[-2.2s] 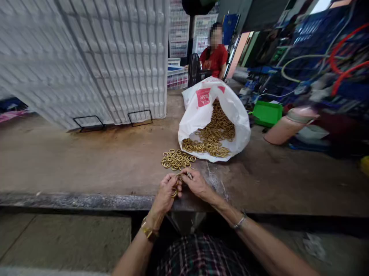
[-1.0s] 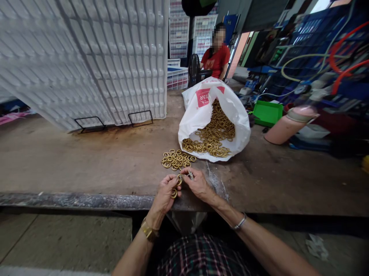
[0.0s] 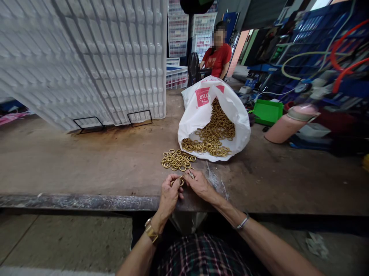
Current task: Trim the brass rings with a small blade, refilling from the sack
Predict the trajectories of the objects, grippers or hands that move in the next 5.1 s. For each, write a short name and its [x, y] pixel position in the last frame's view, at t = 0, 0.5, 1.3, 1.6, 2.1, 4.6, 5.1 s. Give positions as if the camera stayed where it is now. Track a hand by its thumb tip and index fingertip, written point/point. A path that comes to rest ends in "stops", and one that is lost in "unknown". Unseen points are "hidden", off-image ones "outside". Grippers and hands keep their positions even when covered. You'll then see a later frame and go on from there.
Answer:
small metal trimming blade: [191, 175] [191, 175] [190, 174] [190, 174] [188, 176] hidden [191, 160]
handful of brass rings: [179, 184] [177, 191] [172, 191] [172, 190] [172, 192] hidden hidden
right hand: [184, 174]/[188, 183] [184, 175]/[186, 183] [182, 175]/[180, 180] stops

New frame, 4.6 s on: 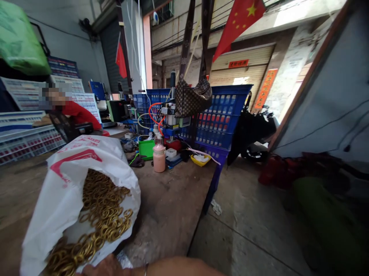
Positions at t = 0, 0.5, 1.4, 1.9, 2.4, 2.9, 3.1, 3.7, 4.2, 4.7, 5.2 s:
small metal trimming blade: hidden outside outside outside outside [102, 273] outside outside outside outside outside

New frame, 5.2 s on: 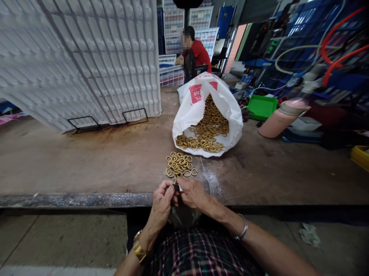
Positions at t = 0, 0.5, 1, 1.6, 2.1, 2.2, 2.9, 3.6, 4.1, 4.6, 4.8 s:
small metal trimming blade: [178, 188] [178, 189] [183, 178] [181, 180] [186, 183] [186, 183] [179, 192] [199, 169] [199, 172] [188, 182] [187, 182]
handful of brass rings: [175, 182] [174, 183] hidden hidden hidden hidden hidden [173, 192] [175, 192] hidden hidden
brass ring: [187, 174] [187, 174] [173, 186] [172, 189] [176, 189] [176, 188] [175, 187] hidden hidden hidden hidden
brass ring: [194, 172] [194, 172] [194, 172] [194, 172] [194, 172] [194, 172] [194, 172] [194, 172] [192, 175] [177, 184] [178, 185]
left hand: [175, 184]/[176, 189] [174, 185]/[174, 192] [172, 189]/[174, 195] [172, 189]/[173, 196] [175, 189]/[176, 196] [175, 189]/[176, 196] [177, 189]/[176, 196] [175, 188]/[176, 193] [176, 186]/[175, 189] [177, 185]/[178, 188] [179, 187]/[180, 191]
right hand: [182, 189]/[178, 189] [178, 188]/[177, 187] [173, 178]/[174, 185] [171, 181]/[176, 188] [177, 180]/[176, 187] [180, 182]/[175, 184] [180, 192]/[178, 192] [198, 171]/[198, 168] [194, 173]/[194, 174] [179, 181]/[181, 186] [179, 182]/[182, 187]

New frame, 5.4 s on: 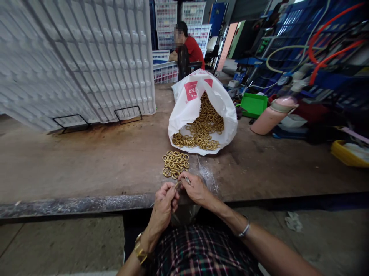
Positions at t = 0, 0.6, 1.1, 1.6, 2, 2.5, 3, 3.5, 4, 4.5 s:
small metal trimming blade: [187, 180] [180, 190] [189, 171] [189, 172] [188, 177] [185, 179] [185, 177] [185, 179] [187, 177] [190, 160]
brass ring: [184, 172] [184, 172] [184, 172] [185, 177] [179, 187] [174, 185] [176, 186] [176, 183] [178, 188] hidden
left hand: [177, 185]/[176, 191] [175, 186]/[175, 193] [179, 190]/[180, 197] [174, 187]/[173, 192] [179, 191]/[180, 184] [175, 184]/[176, 189] [176, 186]/[176, 191] [175, 184]/[176, 191] [177, 188]/[177, 194] [177, 187]/[176, 183]
right hand: [181, 181]/[178, 184] [185, 190]/[179, 188] [189, 172]/[189, 171] [190, 174]/[188, 172] [181, 181]/[180, 182] [176, 181]/[178, 186] [179, 183]/[177, 186] [181, 181]/[176, 184] [191, 180]/[185, 175] [189, 162]/[189, 160]

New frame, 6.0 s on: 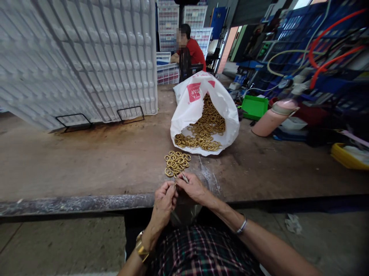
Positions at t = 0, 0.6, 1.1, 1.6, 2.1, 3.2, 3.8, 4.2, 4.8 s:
small metal trimming blade: [185, 179] [186, 178] [179, 187] [180, 189] [170, 178] [182, 173] [184, 176] [182, 177] [174, 187]
left hand: [176, 183]/[177, 189] [176, 184]/[178, 190] [175, 184]/[175, 191] [176, 186]/[175, 195] [165, 186]/[167, 190] [171, 175]/[171, 178] [176, 182]/[176, 187] [173, 183]/[173, 189] [170, 183]/[170, 190]
right hand: [177, 180]/[178, 184] [178, 178]/[178, 184] [183, 191]/[178, 191] [184, 191]/[179, 189] [176, 179]/[172, 176] [174, 177]/[176, 180] [176, 178]/[178, 183] [174, 179]/[174, 184] [176, 189]/[172, 190]

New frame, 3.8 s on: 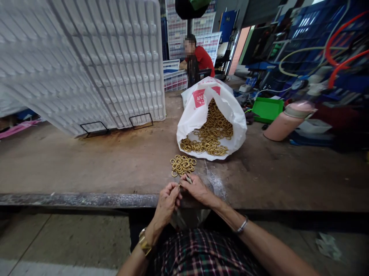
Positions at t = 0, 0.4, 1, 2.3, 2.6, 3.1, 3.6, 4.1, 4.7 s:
small metal trimming blade: [189, 179] [186, 180] [179, 190] [170, 179] [181, 181] [187, 179] [184, 179] [183, 179] [181, 182]
handful of brass rings: hidden hidden hidden [161, 200] [165, 201] [167, 202] [169, 202] [171, 202] hidden
brass ring: [174, 173] [174, 173] [174, 173] hidden [175, 183] [176, 187] [175, 186] [174, 187] [177, 190]
left hand: [180, 185]/[180, 190] [177, 186]/[178, 191] [174, 185]/[174, 192] [162, 187]/[164, 190] [167, 186]/[166, 188] [174, 185]/[174, 187] [176, 185]/[177, 189] [173, 186]/[174, 191] [175, 190]/[175, 195]
right hand: [180, 181]/[182, 186] [179, 182]/[179, 187] [181, 192]/[177, 193] [177, 178]/[175, 176] [179, 182]/[178, 183] [178, 183]/[180, 187] [177, 180]/[179, 188] [178, 180]/[178, 189] [187, 186]/[182, 183]

